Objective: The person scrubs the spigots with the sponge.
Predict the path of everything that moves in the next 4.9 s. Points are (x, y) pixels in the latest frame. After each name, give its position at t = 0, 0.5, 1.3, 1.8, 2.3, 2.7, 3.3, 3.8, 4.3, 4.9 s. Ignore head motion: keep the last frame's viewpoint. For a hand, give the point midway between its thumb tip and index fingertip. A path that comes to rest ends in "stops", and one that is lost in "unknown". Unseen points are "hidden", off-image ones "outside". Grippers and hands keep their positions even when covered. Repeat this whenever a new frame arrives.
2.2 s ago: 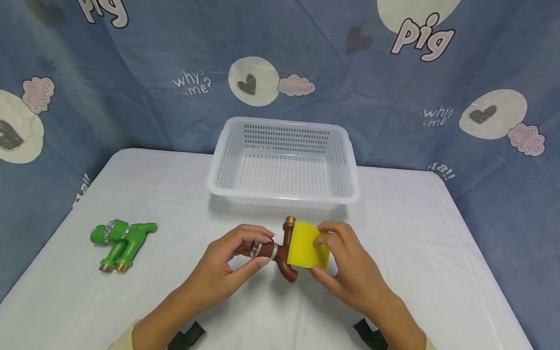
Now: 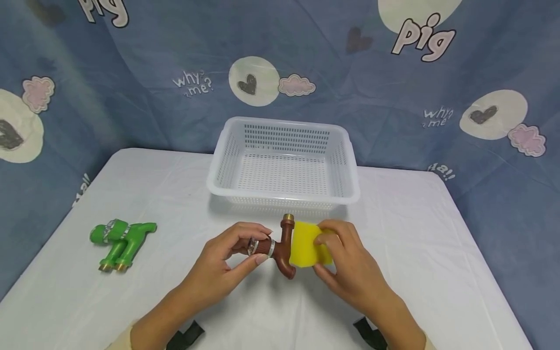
brown spigot: (279, 251) (280, 251) (278, 249) (277, 249) (279, 252) (278, 252) (280, 256) (282, 262) (281, 265) (282, 267)
left hand: (259, 246) (259, 250) (255, 246) (253, 246) (255, 247) (256, 248) (259, 255) (264, 262) (266, 266) (269, 268)

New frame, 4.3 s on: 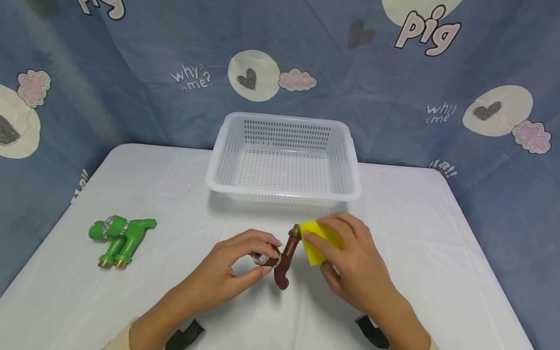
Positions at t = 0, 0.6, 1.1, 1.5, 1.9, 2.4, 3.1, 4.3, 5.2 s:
yellow sponge: (319, 242) (320, 240) (325, 236) (325, 236) (320, 241) (327, 235) (313, 248) (324, 236) (312, 253)
left hand: (266, 263) (268, 265) (269, 270) (268, 270) (268, 266) (266, 261) (259, 246) (259, 246) (267, 258)
right hand: (308, 248) (308, 248) (313, 242) (313, 241) (311, 245) (314, 242) (307, 245) (316, 234) (297, 256)

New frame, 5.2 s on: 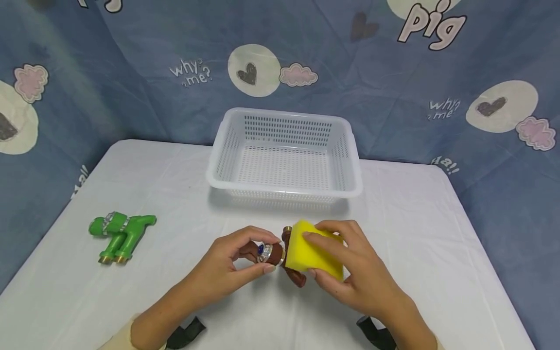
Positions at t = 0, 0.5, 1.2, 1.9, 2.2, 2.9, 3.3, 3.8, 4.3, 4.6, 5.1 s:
brown spigot: (282, 255) (280, 254) (283, 253) (273, 243) (269, 240) (265, 237) (264, 236) (264, 237) (259, 239) (260, 242) (262, 242)
yellow sponge: (312, 250) (311, 251) (315, 242) (310, 249) (312, 242) (311, 241) (303, 248) (296, 255) (292, 266) (282, 270) (277, 284)
left hand: (268, 255) (266, 254) (259, 251) (250, 236) (245, 233) (240, 228) stops
right hand: (297, 253) (298, 255) (305, 245) (302, 247) (301, 244) (299, 244) (296, 249) (285, 256) (284, 269) (274, 276) (265, 287)

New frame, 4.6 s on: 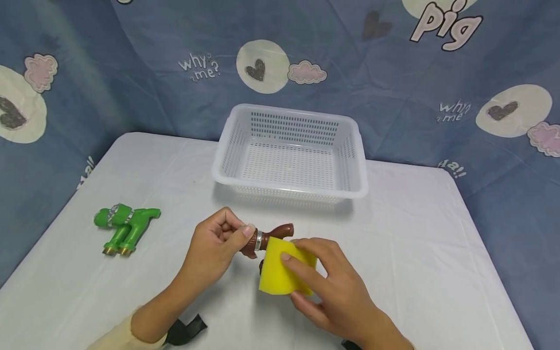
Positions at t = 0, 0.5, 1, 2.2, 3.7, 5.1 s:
brown spigot: (264, 239) (266, 239) (266, 238) (277, 250) (289, 252) (293, 257)
yellow sponge: (287, 267) (280, 282) (285, 272) (305, 255) (316, 242) (329, 231)
left hand: (242, 228) (241, 226) (243, 227) (266, 251) (271, 258) (273, 261)
right hand: (278, 274) (268, 284) (275, 277) (289, 261) (303, 243) (313, 238)

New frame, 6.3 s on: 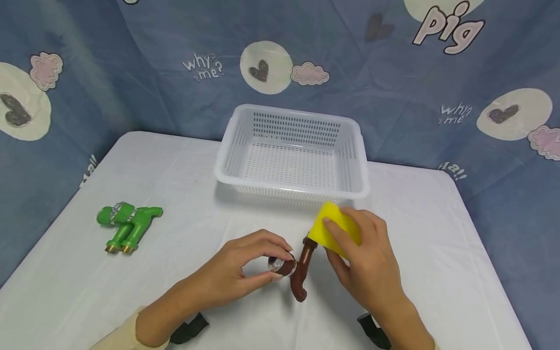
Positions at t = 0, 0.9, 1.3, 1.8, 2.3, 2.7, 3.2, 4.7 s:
brown spigot: (297, 268) (293, 259) (292, 256) (291, 254) (290, 251) (291, 253) (290, 251) (268, 226)
yellow sponge: (333, 229) (323, 236) (329, 232) (322, 238) (328, 232) (322, 235) (328, 233) (309, 243)
left hand: (278, 268) (271, 254) (270, 252) (268, 247) (264, 245) (265, 247) (264, 246) (243, 220)
right hand: (317, 236) (311, 237) (315, 233) (309, 241) (320, 229) (310, 238) (315, 236) (295, 248)

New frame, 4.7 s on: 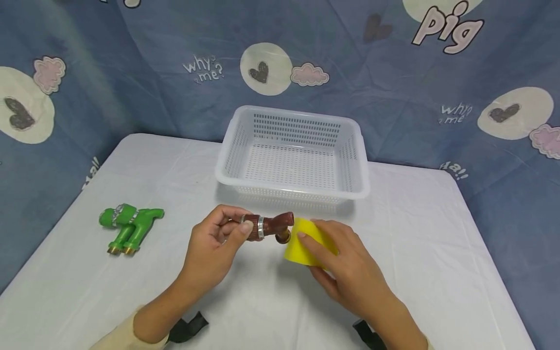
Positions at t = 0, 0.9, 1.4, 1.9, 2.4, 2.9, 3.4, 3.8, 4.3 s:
brown spigot: (269, 227) (268, 231) (267, 231) (297, 165) (326, 158) (330, 174) (330, 177) stops
yellow sponge: (310, 243) (306, 247) (299, 260) (323, 253) (340, 242) (342, 237) (340, 236) (336, 237) (333, 239)
left hand: (243, 221) (248, 221) (244, 220) (274, 156) (305, 148) (311, 169) (312, 177) (311, 161) (233, 188)
right hand: (295, 248) (292, 253) (285, 265) (311, 258) (323, 247) (326, 243) (325, 242) (321, 243) (317, 245)

